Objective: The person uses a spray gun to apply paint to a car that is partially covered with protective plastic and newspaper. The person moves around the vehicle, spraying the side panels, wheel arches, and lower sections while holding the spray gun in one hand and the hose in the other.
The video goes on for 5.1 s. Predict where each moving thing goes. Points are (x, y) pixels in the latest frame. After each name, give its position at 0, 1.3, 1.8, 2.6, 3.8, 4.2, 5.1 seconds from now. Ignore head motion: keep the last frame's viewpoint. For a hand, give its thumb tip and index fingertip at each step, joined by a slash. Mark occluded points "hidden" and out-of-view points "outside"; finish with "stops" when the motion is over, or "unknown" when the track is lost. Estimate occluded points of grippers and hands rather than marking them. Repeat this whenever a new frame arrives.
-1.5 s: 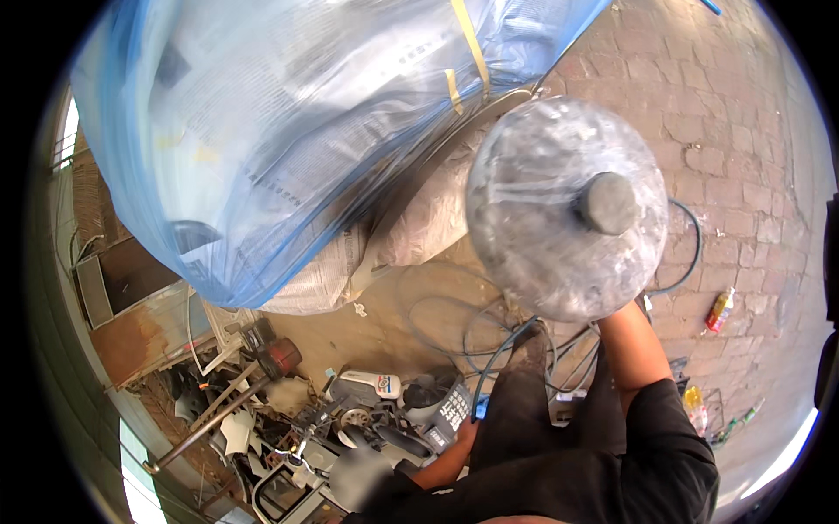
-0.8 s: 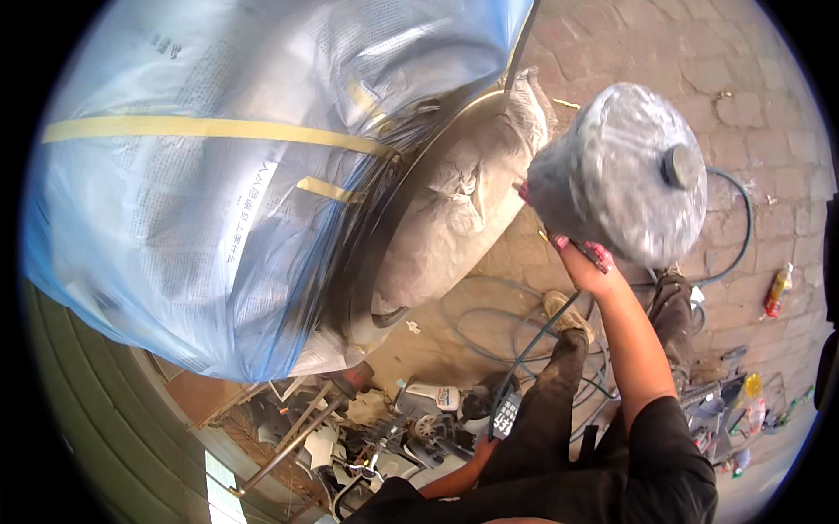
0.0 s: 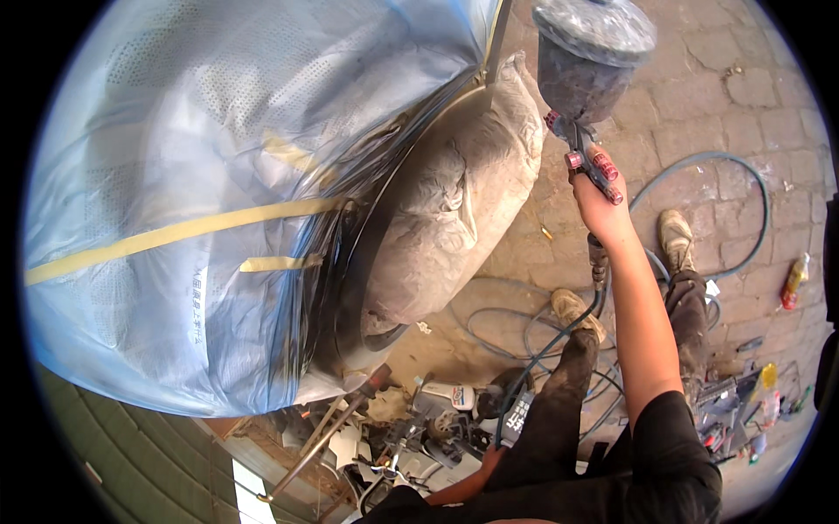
paint spray gun with gray cup: (581, 98) (570, 107) (563, 234) (467, 423) (520, 414) (433, 442) (444, 398)
long blue air hose: (544, 351) (539, 337) (520, 360) (581, 335) (489, 379) (556, 364) (510, 391)
left hand: (506, 446)/(503, 446) (503, 449)/(503, 449) (508, 444)/(509, 442) (523, 431)/(522, 431) (516, 425)/(512, 421) stops
right hand: (577, 178)/(574, 172) (565, 167)/(561, 159) (537, 276)/(531, 272) (485, 409)/(474, 394) (470, 403)/(477, 383) (451, 431)/(445, 414) (473, 387)/(466, 373)

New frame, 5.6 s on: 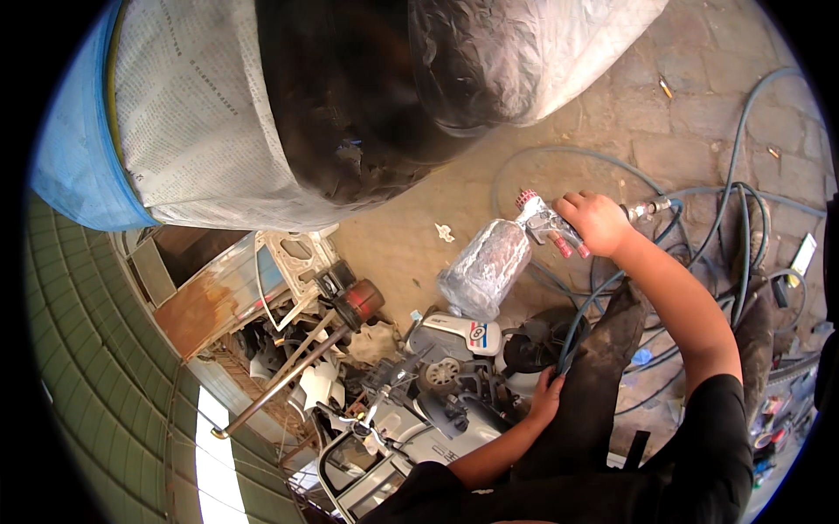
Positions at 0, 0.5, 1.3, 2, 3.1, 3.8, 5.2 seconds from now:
paint spray gun with gray cup: (511, 246) (513, 342) (638, 107) (652, 251) hidden (589, 386) (641, 344)
long blue air hose: (596, 295) (643, 204) (600, 282) (733, 190) (650, 261) (738, 232) (591, 333)
left hand: (561, 375)/(558, 368) (565, 377)/(560, 367) (573, 376)/(568, 370) (579, 375)/(568, 364) (586, 368)/(574, 367) (600, 358)/(586, 352) (604, 372)/(597, 369)
right hand: (570, 236)/(558, 207) (570, 283)/(559, 250) (638, 204)/(620, 192) (646, 222)/(626, 204) (779, 137)/(773, 126) (672, 356)/(655, 299) (654, 332)/(644, 283)

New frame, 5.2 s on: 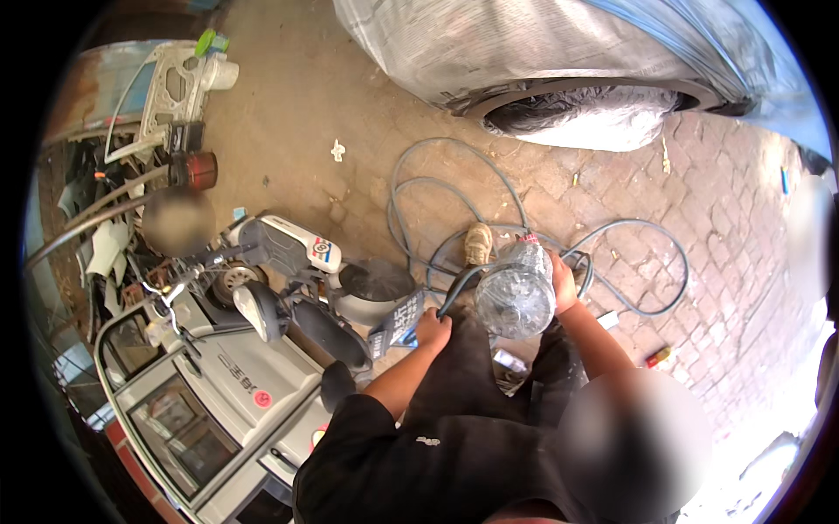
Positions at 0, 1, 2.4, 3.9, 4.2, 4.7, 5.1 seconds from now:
paint spray gun with gray cup: (519, 286) (559, 223) (502, 233) (569, 222) (749, 206) (641, 222) (726, 184)
long blue air hose: (465, 275) (444, 253) (452, 247) (547, 303) (565, 239) (580, 313) (577, 235)
left hand: (446, 316)/(437, 314) (417, 333)/(415, 331) (433, 310)/(430, 310) (455, 323)/(440, 313) (456, 326)/(438, 315) (450, 326)/(430, 313) (443, 324)/(422, 315)
right hand: (531, 281)/(537, 251) (545, 206)/(542, 201) (501, 212)/(519, 186) (612, 222)/(622, 195) (703, 211)/(706, 204) (656, 197)/(662, 180) (692, 186)/(695, 183)

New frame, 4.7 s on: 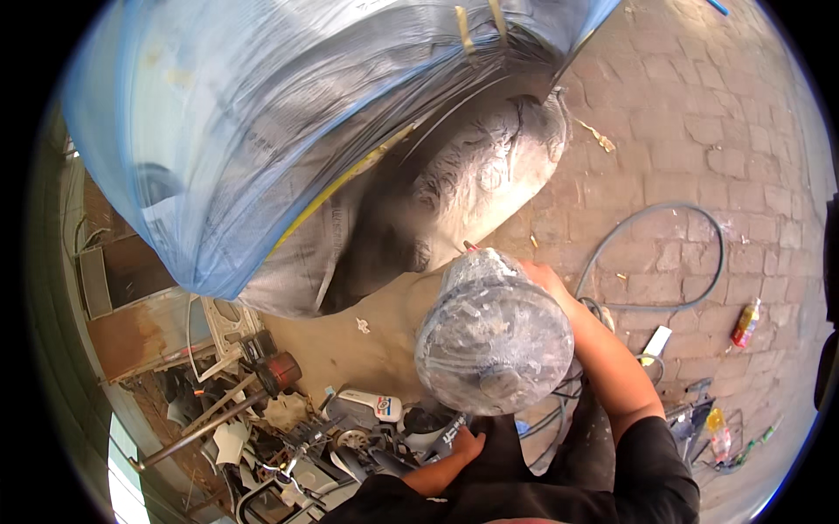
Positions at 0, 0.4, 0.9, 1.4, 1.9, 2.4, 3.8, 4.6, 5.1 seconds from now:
paint spray gun with gray cup: (494, 325) (636, 119) (614, 115) (612, 154) (728, 408) (756, 458) (737, 457) (746, 455) (733, 472)
long blue air hose: (564, 390) (523, 322) (523, 316) (527, 355) (551, 403) (539, 418) (522, 423) (506, 445) (463, 458)
left hand: (483, 434)/(466, 430) (475, 436)/(458, 435) (470, 436)/(454, 435) (461, 434)/(444, 431) (446, 444)/(435, 433) (451, 413)/(443, 405) (452, 409)/(440, 397) (454, 440)/(442, 426) (418, 447)/(407, 435)
right hand: (508, 277)/(499, 257) (601, 171)/(603, 163) (586, 175)/(587, 166) (614, 218)/(611, 198) (698, 403)/(711, 381) (699, 469)/(706, 460) (692, 467)/(695, 457) (695, 463)/(707, 447) (668, 480)/(679, 462)

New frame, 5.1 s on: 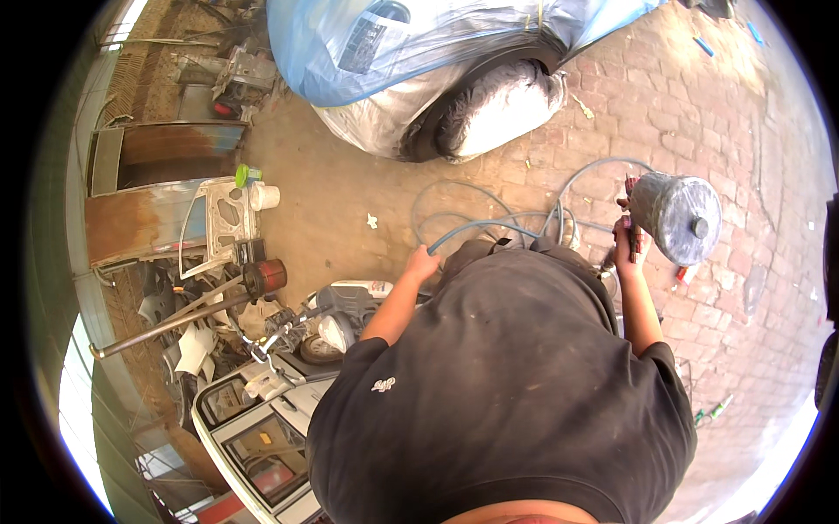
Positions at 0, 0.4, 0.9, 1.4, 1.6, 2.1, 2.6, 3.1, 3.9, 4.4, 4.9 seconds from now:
paint spray gun with gray cup: (662, 216) (585, 130) (315, 82) (252, 119) (238, 122) (234, 138) (280, 227) (368, 236) (432, 201) (442, 193) (442, 192)
long blue air hose: (485, 223) (409, 208) (305, 208) (277, 208) (259, 209) (233, 172) (260, 206) (329, 208) (384, 223) stops
left hand: (436, 254)/(426, 250) (377, 248)/(373, 251) (322, 260)/(325, 265) (299, 269)/(302, 273) (283, 258)/(287, 263) (235, 193)/(236, 195) (281, 174)/(284, 169) (310, 194)/(314, 190) (356, 146)/(358, 140) (343, 163)/(346, 156) (347, 167)/(351, 161)
right hand: (619, 218)/(621, 203) (525, 153)/(526, 134) (322, 134)/(322, 113) (257, 153)/(258, 141) (243, 152)/(242, 145) (232, 156)/(236, 144) (277, 214)/(279, 211) (355, 224)/(356, 221) (421, 203)/(422, 202) (429, 200)/(431, 197) (429, 201)/(432, 196)

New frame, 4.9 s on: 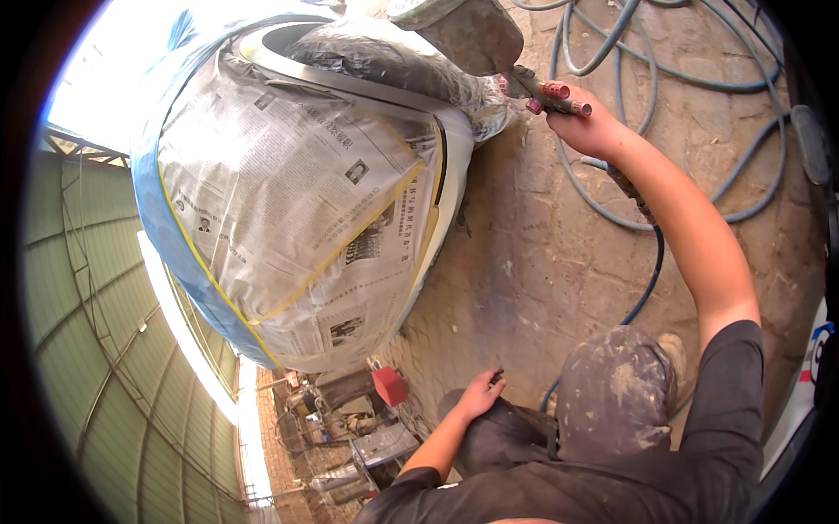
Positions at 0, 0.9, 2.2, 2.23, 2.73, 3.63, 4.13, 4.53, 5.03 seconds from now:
paint spray gun with gray cup: (496, 55) (466, 65) (579, 132) (582, 131) (577, 192) (565, 187) (417, 329) (431, 298) (451, 263)
long blue air hose: (652, 286) (639, 282) (551, 340) (550, 337) (541, 355) (529, 376) (488, 398) (495, 393) (526, 387)
left hand: (504, 382)/(500, 371) (507, 388)/(504, 377) (511, 394)/(507, 380) (510, 394)/(506, 380) (553, 386)/(537, 359) (485, 405)/(489, 400) (493, 421)/(499, 413) (505, 421)/(513, 413) (575, 374)/(563, 334)
right hand: (554, 114)/(536, 104) (541, 120)/(528, 114) (561, 219)/(555, 208) (560, 217)/(556, 207) (549, 249)/(552, 249) (558, 239)/(556, 237) (456, 344)/(447, 338) (474, 337)/(459, 328) (487, 311)/(489, 311)

